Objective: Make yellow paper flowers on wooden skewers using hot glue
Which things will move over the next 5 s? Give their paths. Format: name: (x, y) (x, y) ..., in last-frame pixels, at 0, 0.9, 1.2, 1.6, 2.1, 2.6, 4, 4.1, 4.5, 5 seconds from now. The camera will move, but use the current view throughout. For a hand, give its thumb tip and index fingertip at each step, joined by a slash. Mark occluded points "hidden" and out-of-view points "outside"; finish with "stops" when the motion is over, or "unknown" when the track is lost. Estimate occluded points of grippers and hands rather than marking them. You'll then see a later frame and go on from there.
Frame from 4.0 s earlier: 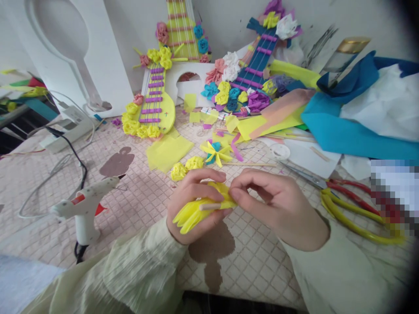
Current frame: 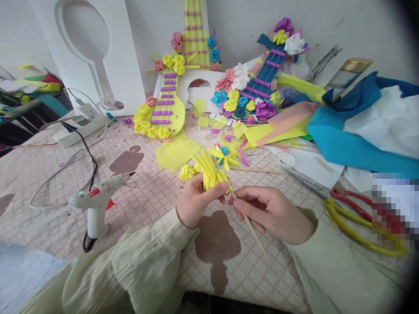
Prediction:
yellow folded paper flower: (209, 172) (200, 161) (224, 174) (231, 163) (237, 176) (238, 184) (241, 188) (242, 188) (244, 191) (248, 192)
wooden skewer: (249, 224) (268, 221) (272, 234) stops
left hand: (227, 184)/(224, 186) (211, 167)/(211, 170) (239, 193)/(235, 186) (246, 158)/(243, 163) (242, 169)/(237, 163) (242, 175)/(235, 172) (241, 188)/(252, 176) (241, 188)/(251, 179) (241, 189)/(250, 189) (245, 193)/(243, 189)
right hand: (233, 202)/(231, 210) (245, 187)/(262, 202) (235, 186)/(232, 181) (238, 171)/(239, 173) (242, 182)/(241, 182) (241, 189)/(239, 184) (247, 198)/(248, 179) (248, 197)/(250, 181) (245, 202)/(251, 195) (248, 186)/(247, 185)

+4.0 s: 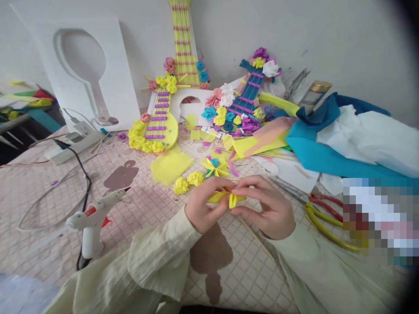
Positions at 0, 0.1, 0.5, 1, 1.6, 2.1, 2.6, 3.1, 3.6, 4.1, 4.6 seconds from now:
yellow folded paper flower: (228, 200) (230, 200) (232, 203) (235, 203) (229, 201) (227, 198) (225, 194) (220, 189) (219, 188) (220, 196) (227, 209)
wooden skewer: (259, 241) (259, 241) (259, 241) (259, 241) (259, 241) (259, 241) (259, 241) (255, 232) (241, 180) (233, 182) (235, 196)
left hand: (229, 200)/(237, 189) (229, 200)/(237, 192) (229, 201)/(236, 200) (232, 204)/(232, 200) (235, 201)/(226, 197) (231, 197)/(228, 196) (225, 189)/(225, 189) (220, 182)/(219, 183) (217, 181)/(217, 179) (222, 181)/(221, 180) (234, 200)/(237, 197)
right hand: (234, 208)/(233, 193) (235, 208)/(234, 195) (233, 212)/(237, 206) (235, 198)/(235, 196) (231, 202)/(232, 201) (229, 200)/(230, 198) (230, 196)/(233, 199) (248, 217)/(252, 224) (261, 185)/(251, 180) (256, 188)/(246, 185) (239, 194)/(232, 191)

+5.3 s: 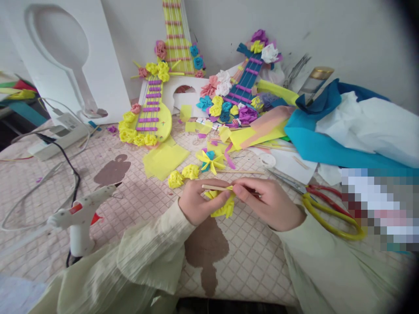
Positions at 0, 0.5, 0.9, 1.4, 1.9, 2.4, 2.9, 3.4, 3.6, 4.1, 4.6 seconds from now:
yellow folded paper flower: (223, 202) (224, 203) (224, 201) (222, 203) (223, 203) (225, 201) (225, 201) (223, 197) (225, 197) (223, 188) (222, 185)
left hand: (229, 194)/(232, 190) (230, 194)/(233, 189) (231, 190)/(232, 187) (231, 188)/(232, 188) (231, 188)/(234, 189) (230, 190)/(233, 189) (227, 189)/(227, 181) (227, 189)/(226, 176) (227, 188)/(224, 177) (225, 188)/(223, 174) (226, 187)/(222, 173)
right hand: (234, 189)/(231, 195) (233, 189)/(231, 190) (234, 188)/(234, 184) (235, 189)/(230, 186) (236, 187)/(233, 191) (235, 190)/(238, 190) (233, 190)/(234, 187) (235, 189)/(231, 181) stops

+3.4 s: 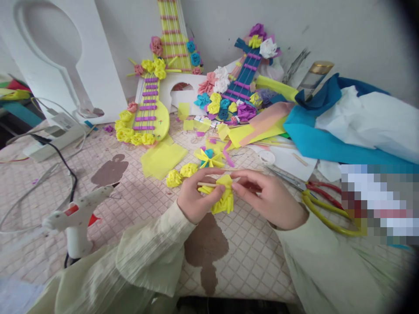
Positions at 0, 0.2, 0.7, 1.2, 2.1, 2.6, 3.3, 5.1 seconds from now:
yellow folded paper flower: (222, 195) (224, 195) (221, 186) (221, 183) (218, 184) stops

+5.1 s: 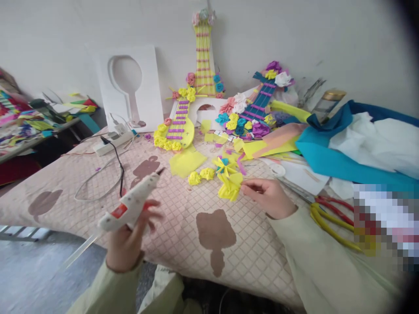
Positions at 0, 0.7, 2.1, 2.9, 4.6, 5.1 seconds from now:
white hot glue gun: hidden (218, 226) (219, 226) (222, 228) (203, 240) (133, 196)

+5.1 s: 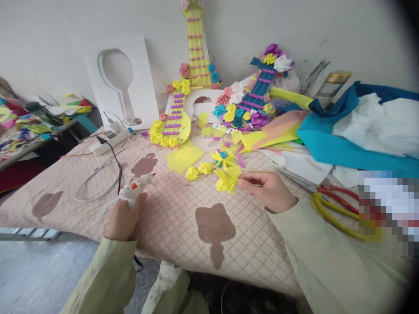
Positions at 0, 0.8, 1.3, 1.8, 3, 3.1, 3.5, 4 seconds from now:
left hand: (145, 195)/(137, 206) (234, 203)/(221, 175) (240, 184)/(237, 181) (236, 186)/(235, 183) (237, 186)/(228, 179) (237, 187)/(229, 178) (228, 178)/(227, 176) (225, 176)/(223, 174)

